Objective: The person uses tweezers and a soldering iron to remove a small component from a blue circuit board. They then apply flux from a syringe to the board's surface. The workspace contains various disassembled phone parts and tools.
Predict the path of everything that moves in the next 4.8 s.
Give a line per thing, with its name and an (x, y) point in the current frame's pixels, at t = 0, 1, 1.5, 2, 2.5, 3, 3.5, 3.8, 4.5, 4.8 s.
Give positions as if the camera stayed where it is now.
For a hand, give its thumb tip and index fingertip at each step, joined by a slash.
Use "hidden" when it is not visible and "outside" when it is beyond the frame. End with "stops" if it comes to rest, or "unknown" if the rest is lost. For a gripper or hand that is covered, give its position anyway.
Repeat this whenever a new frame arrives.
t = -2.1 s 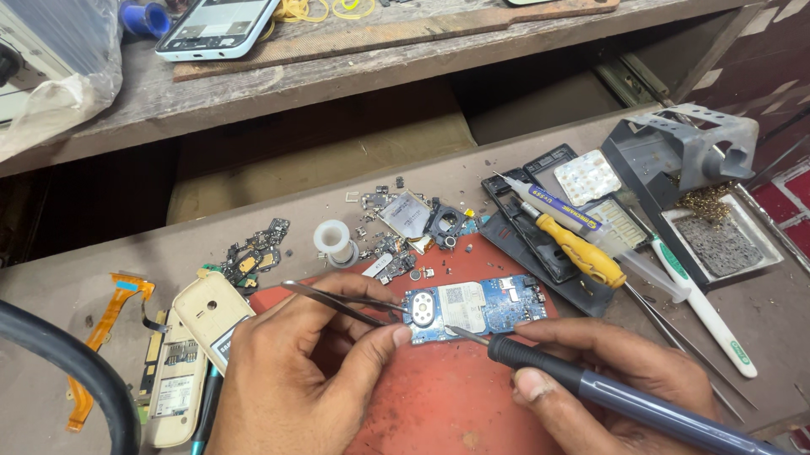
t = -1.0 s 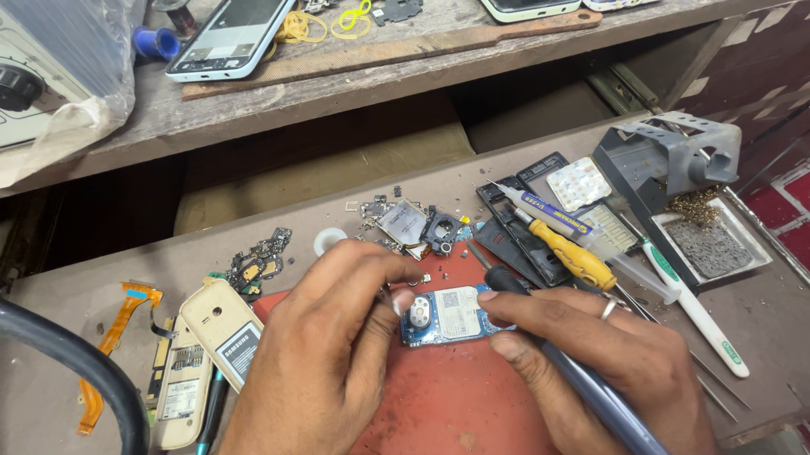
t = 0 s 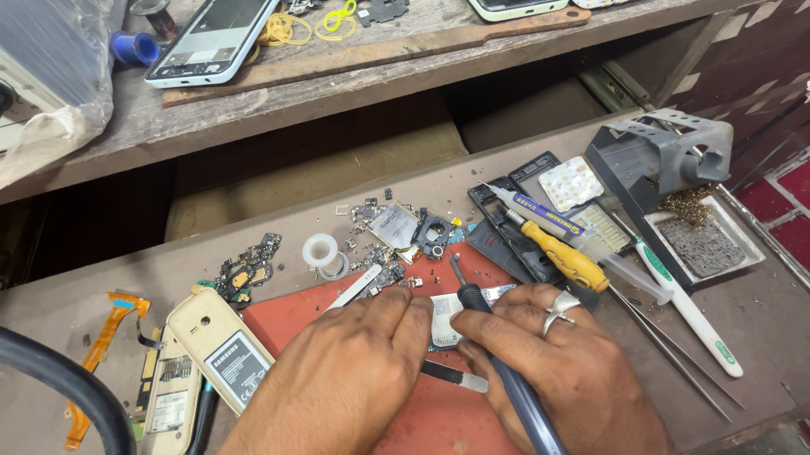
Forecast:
blue-handled soldering iron: (509, 373) (504, 376) (505, 376) (507, 375) (506, 375) (647, 355) (713, 366) (689, 367) (675, 371) (678, 369)
black tweezers with silver end: (439, 372) (434, 369) (423, 367) (428, 380) (428, 384) (475, 345) (493, 402) (494, 409) (455, 371) (445, 356)
blue circuit board: (449, 316) (448, 318) (447, 317) (449, 316) (447, 316) (478, 313) (500, 382) (478, 419) (448, 342) (444, 329)
small oval phone speaker: hidden hidden hidden hidden hidden hidden hidden hidden (441, 295) (463, 299)
left hand: (410, 368)/(410, 308) (394, 347)/(410, 299) (378, 343)/(397, 284) (390, 344)/(399, 288) (416, 377)/(408, 301) (451, 363)/(453, 288) (456, 382)/(485, 347) (456, 395)/(470, 372) (471, 391)/(405, 323) (436, 389)/(404, 325)
right hand: (479, 361)/(467, 320) (485, 365)/(466, 321) (474, 353)/(470, 325) (468, 352)/(467, 324) (472, 352)/(468, 323) (577, 315)/(594, 270) (633, 303)/(658, 266) (618, 310)/(637, 278) (605, 326)/(619, 265) (616, 336)/(617, 284)

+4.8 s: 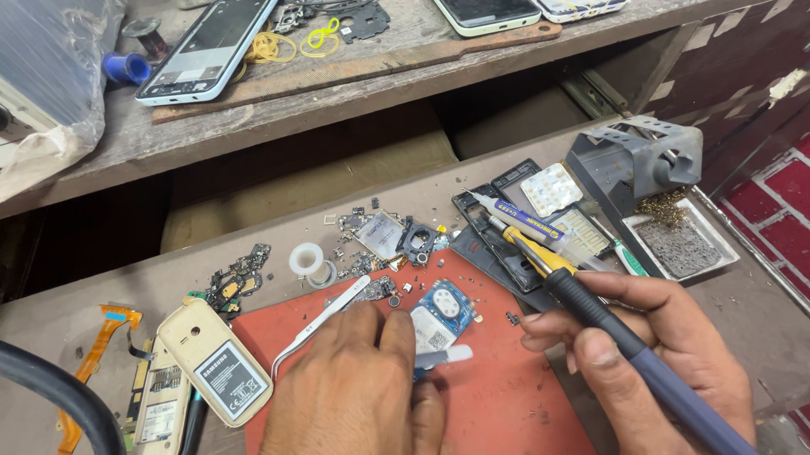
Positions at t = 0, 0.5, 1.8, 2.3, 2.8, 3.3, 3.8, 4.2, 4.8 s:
blue-handled soldering iron: (648, 364) (651, 369) outside outside outside outside outside outside (797, 351)
black tweezers with silver end: (430, 360) (382, 295) (532, 175) (687, 88) (688, 93) (682, 91) (685, 91) (678, 96) (416, 170)
left hand: (422, 393)/(390, 331) (364, 352)/(376, 280) (529, 237)/(521, 195) (665, 140)/(655, 114) (655, 145)/(643, 120) (654, 149)/(640, 122) (655, 147)/(637, 125) (653, 148)/(633, 127) (463, 245)/(453, 215)
right hand: (589, 334)/(591, 285) (600, 342)/(584, 302) (762, 275)/(750, 246) (722, 216)/(720, 200) (714, 204)/(725, 183) (723, 206)/(714, 195) (713, 217)/(713, 204) (786, 220)/(767, 212) (783, 349)/(714, 307)

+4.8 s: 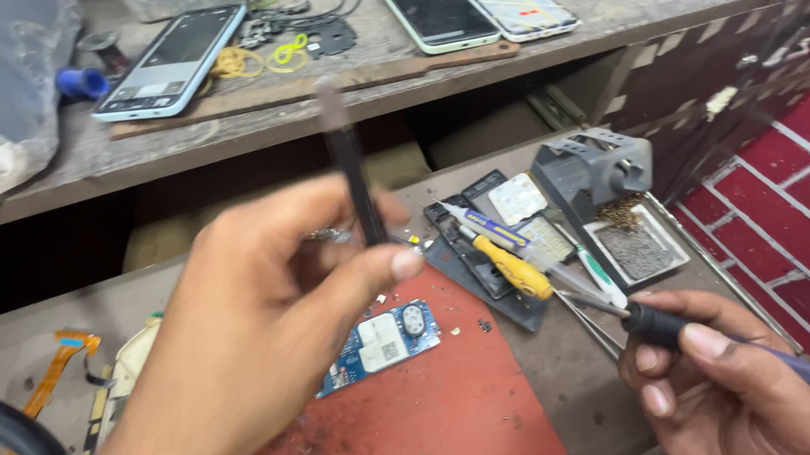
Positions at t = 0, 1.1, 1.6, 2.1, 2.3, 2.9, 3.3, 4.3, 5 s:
blue-handled soldering iron: (721, 346) (653, 343) (609, 373) (572, 366) (570, 365) (534, 408) (519, 409) stops
black tweezers with silver end: (357, 190) (287, 314) (299, 306) (325, 284) (331, 285) stops
left hand: (406, 263)/(397, 233) (327, 357)/(322, 333) (338, 350)/(324, 352) (377, 312)/(359, 325) (388, 313)/(359, 329) (381, 310)/(357, 328) stops
right hand: (709, 346)/(651, 309) (626, 315)/(563, 315) (538, 361)/(529, 330) (505, 359)/(501, 333) (503, 359)/(500, 334) (472, 399)/(473, 361) (462, 406)/(461, 363) stops

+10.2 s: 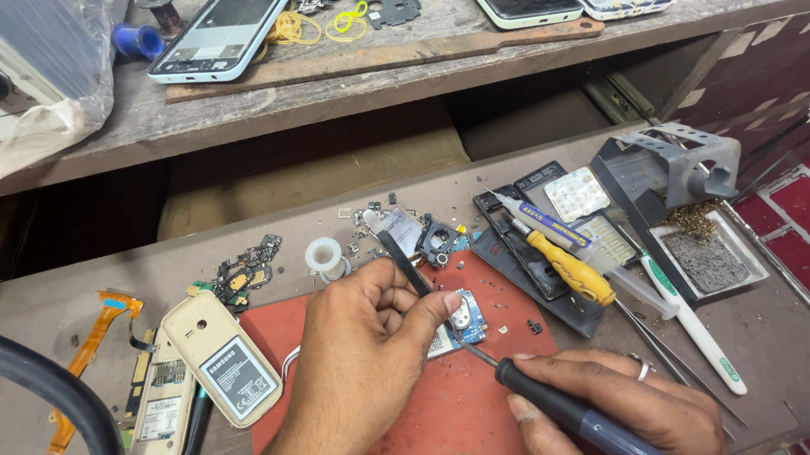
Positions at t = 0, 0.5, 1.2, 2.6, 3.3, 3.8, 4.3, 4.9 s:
blue-handled soldering iron: (590, 422) (583, 425) (600, 423) (620, 404) stops
black tweezers with silver end: (402, 262) (402, 261) (400, 257) (443, 250) (476, 308) (433, 265) (468, 206) (407, 222)
small oval phone speaker: (461, 313) (461, 313) (461, 313) (461, 313) (464, 326) (444, 283) (457, 223) (458, 229)
left hand: (456, 295)/(423, 314) (454, 293)/(424, 312) (454, 289)/(425, 313) (449, 295)/(435, 283) (448, 340)/(470, 307) (434, 287)/(432, 263) (444, 226)/(448, 205) (433, 230)/(419, 253)
right hand: (522, 403)/(528, 363) (519, 404)/(525, 364) (529, 405)/(530, 368) (548, 385)/(554, 347) (549, 382)/(551, 347) (548, 381)/(552, 346) (547, 384)/(549, 348) (552, 379)/(557, 345)

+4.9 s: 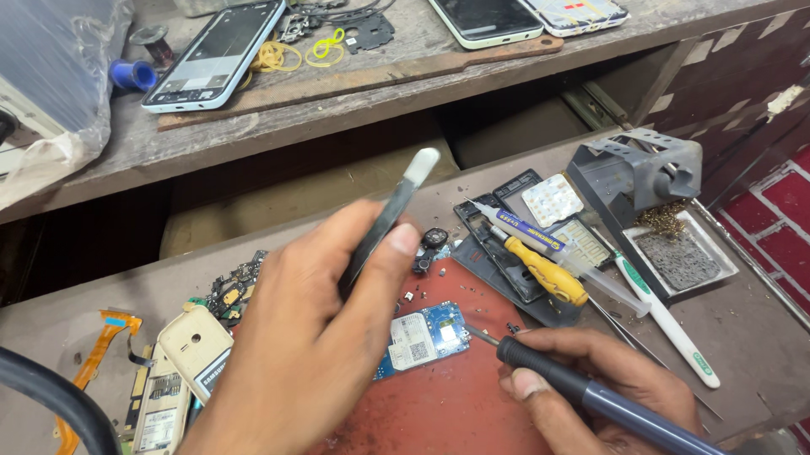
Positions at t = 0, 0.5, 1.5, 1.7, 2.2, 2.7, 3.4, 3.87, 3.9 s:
blue-handled soldering iron: (591, 396) (597, 393) (609, 390) (609, 389) (617, 389) (610, 391) (571, 382) stops
black tweezers with silver end: (377, 234) (361, 287) (432, 338) (436, 349) (419, 310) (426, 314) (428, 322) (426, 328) (426, 328)
blue circuit board: (408, 343) (408, 343) (425, 341) (431, 336) (423, 327) (423, 347) stops
left hand: (399, 241)/(391, 262) (369, 304)/(389, 295) (431, 379)/(420, 325) (425, 373)/(419, 331) (392, 335)/(382, 322) (412, 331)/(409, 321) (428, 363)/(418, 322) (429, 365)/(426, 328) (429, 365)/(427, 328)
right hand: (529, 376)/(532, 344) (529, 371)/(536, 339) (540, 365)/(545, 334) (541, 366)/(545, 334) (557, 358)/(549, 327) (544, 365)/(549, 333) (514, 371)/(523, 336) (513, 369)/(516, 332) (512, 368)/(516, 331)

